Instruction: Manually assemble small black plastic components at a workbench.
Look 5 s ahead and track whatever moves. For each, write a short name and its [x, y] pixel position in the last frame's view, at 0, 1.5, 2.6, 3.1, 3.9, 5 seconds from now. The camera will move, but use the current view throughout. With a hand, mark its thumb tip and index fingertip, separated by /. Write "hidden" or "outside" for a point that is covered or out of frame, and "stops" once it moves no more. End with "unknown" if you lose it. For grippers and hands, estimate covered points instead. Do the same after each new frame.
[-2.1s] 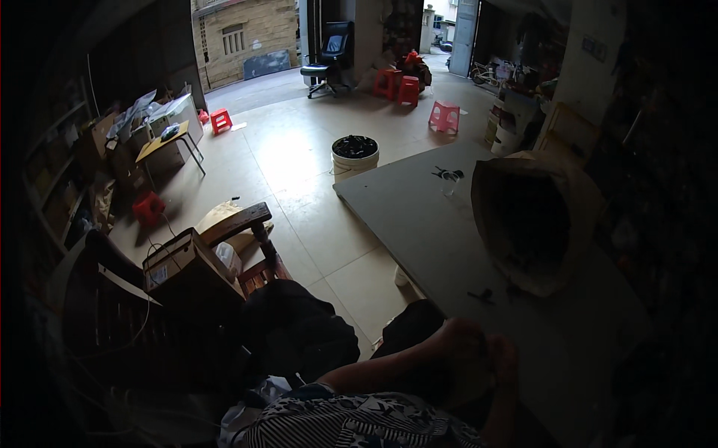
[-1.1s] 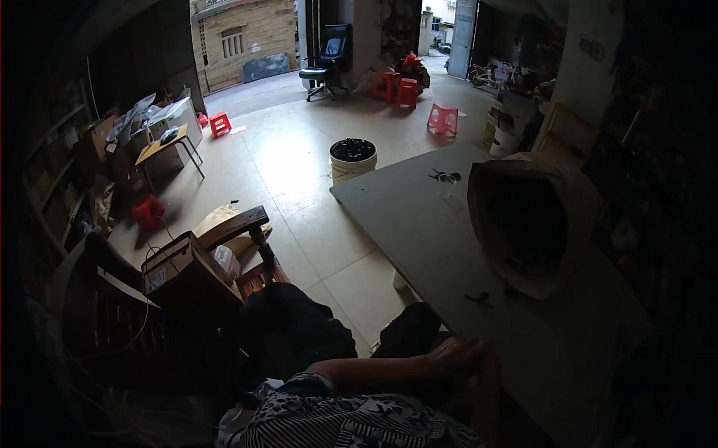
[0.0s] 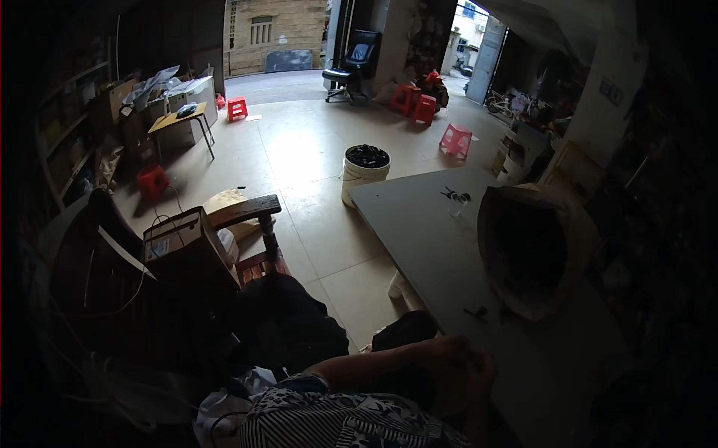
small black plastic clip: [470, 356] hidden [482, 367] [473, 366] [460, 365] hidden
black plastic part with thin stem: [508, 311] [508, 311] [508, 311] [508, 311] [508, 311] [526, 347]
left hand: [465, 362]/[467, 358] [469, 363]/[471, 364] [478, 364]/[480, 355] [478, 374]/[481, 363] [461, 359]/[460, 364] [473, 309]/[471, 303]
right hand: [468, 362]/[474, 352] [479, 373]/[476, 375] [488, 362]/[486, 353] [479, 370]/[489, 363] [456, 368]/[461, 366] [532, 356]/[533, 352]

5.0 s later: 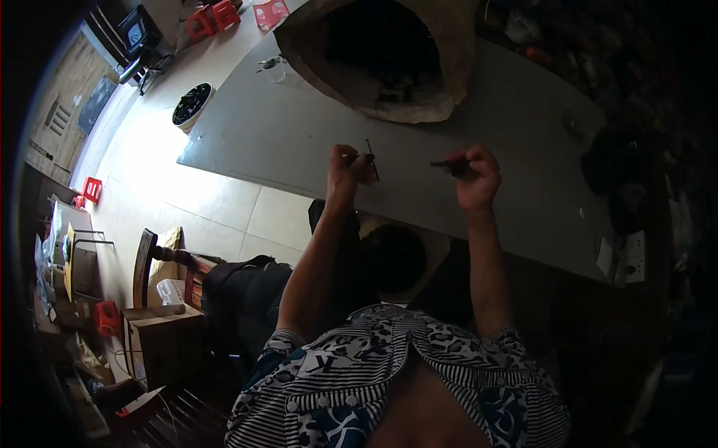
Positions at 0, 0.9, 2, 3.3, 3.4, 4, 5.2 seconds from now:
black plastic part with thin stem: [361, 159] [396, 203] [399, 194] hidden hidden hidden hidden
black plastic part with thin stem: [452, 166] [423, 221] hidden hidden hidden hidden [407, 225]
left hand: [363, 157]/[358, 151] [392, 210]/[392, 197] [397, 203]/[402, 184] [398, 215]/[405, 216] [398, 215]/[407, 214] [408, 219]/[405, 211] [399, 223]/[401, 219]
right hand: [473, 166]/[471, 160] [399, 202]/[402, 200] [414, 191]/[410, 188] [399, 221]/[411, 216] [408, 211]/[416, 208] [414, 201]/[416, 200] [411, 224]/[418, 217]

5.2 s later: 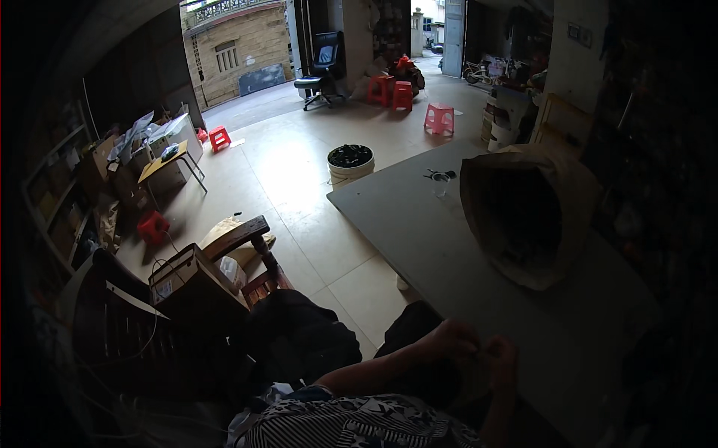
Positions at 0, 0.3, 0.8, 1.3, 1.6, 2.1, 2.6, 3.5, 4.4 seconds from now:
black plastic part with thin stem: [480, 351] [483, 347] [488, 340] [493, 334] [485, 339] [473, 346] [461, 352] hidden hidden
left hand: [475, 347]/[476, 346] [478, 347]/[473, 344] [480, 340]/[474, 341] [478, 339]/[488, 334] [479, 344]/[482, 338] [472, 349]/[473, 349] [461, 347]/[458, 354] [446, 368]/[450, 367] [486, 312]/[489, 310]
right hand: [477, 355]/[485, 352] [467, 352]/[477, 349] [474, 350]/[481, 351] [493, 343]/[494, 338] [482, 348]/[481, 342] [469, 353]/[475, 347] [456, 358]/[462, 358] [498, 253]/[510, 243] [517, 318]/[525, 315]

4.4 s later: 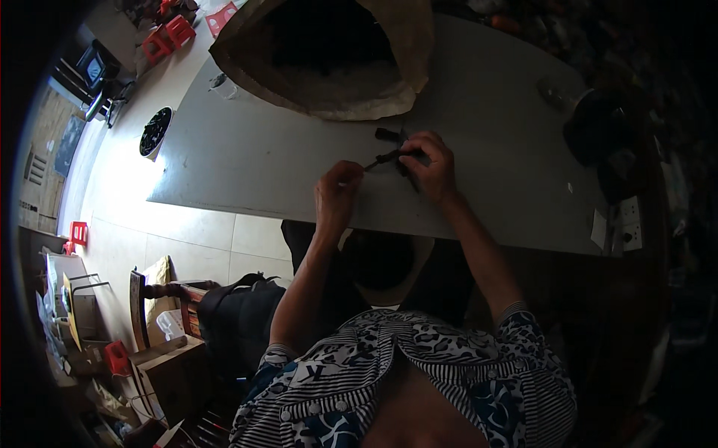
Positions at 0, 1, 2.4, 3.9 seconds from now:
black plastic part with thin stem: [387, 157] [386, 181] [392, 201] [386, 227]
black plastic part with thin stem: [406, 170] [440, 184] [413, 241] hidden
left hand: [359, 178]/[361, 173] [388, 181]/[381, 166] [383, 214]/[383, 193] [374, 217]/[371, 226]
right hand: [403, 159]/[409, 151] [425, 177]/[424, 181] [406, 202]/[402, 203] [382, 235]/[391, 230]

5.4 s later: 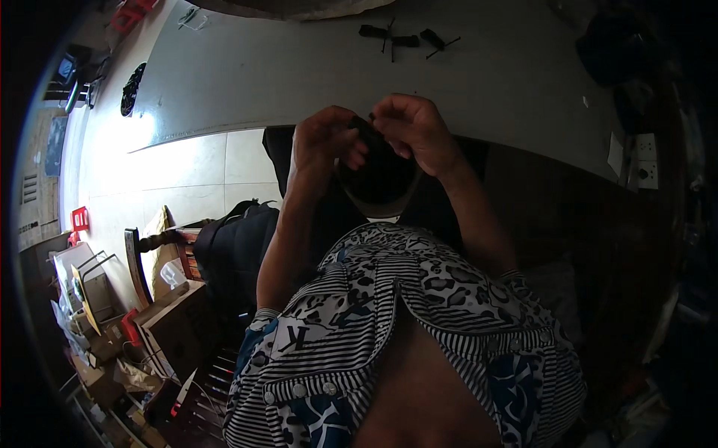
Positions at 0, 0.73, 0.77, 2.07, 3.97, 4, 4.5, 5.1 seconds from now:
black plastic part with thin stem: [363, 128] [379, 111] [378, 110] [353, 120] [365, 125] [367, 125] [350, 136] hidden
black plastic part with thin stem: [374, 32] [374, 32] [374, 32] [374, 32] [374, 32] [374, 32] [374, 32] [350, 65]
left hand: [354, 130]/[359, 123] [368, 130]/[364, 105] [371, 135]/[366, 109] [350, 121]/[351, 119] [364, 134]/[361, 127] [365, 135]/[363, 130] [341, 126]/[342, 134] [335, 102]/[331, 84]
right hand: [379, 120]/[376, 124] [388, 95]/[380, 115] [388, 96]/[379, 116] [396, 130]/[398, 114] [371, 129]/[367, 113] [370, 132]/[368, 116] [353, 143]/[361, 133] [376, 73]/[382, 70]

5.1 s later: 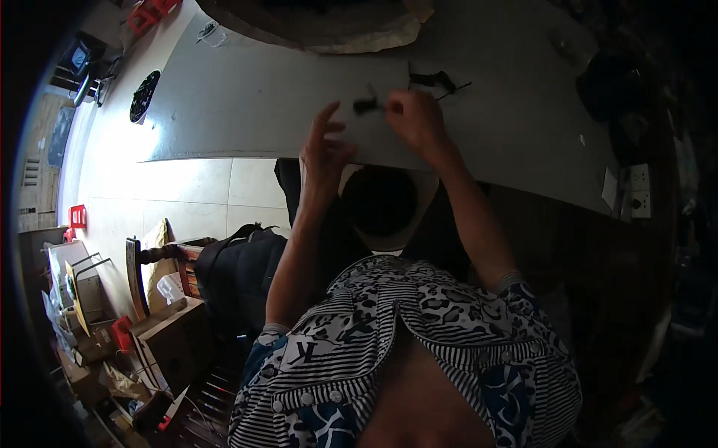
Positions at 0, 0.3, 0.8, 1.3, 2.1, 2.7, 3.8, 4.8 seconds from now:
black plastic part with thin stem: [366, 105] [376, 143] [384, 151] [386, 154] [378, 153] [365, 177] hidden hidden
black plastic part with thin stem: [422, 80] [422, 80] [422, 80] [422, 80] [422, 80] [422, 80] [379, 92] [379, 162]
left hand: [350, 140]/[347, 122] [358, 146]/[363, 131] [376, 156]/[378, 142] [376, 155]/[375, 141] [375, 153]/[373, 153] [356, 160]/[356, 175] [356, 161]/[352, 143] [369, 168]/[375, 152]
right hand: [388, 113]/[393, 110] [401, 144]/[402, 142] [384, 149]/[394, 148] [384, 133]/[383, 148] [388, 139]/[384, 138] [359, 183]/[369, 168] [378, 107]/[380, 99] [392, 162]/[396, 154]

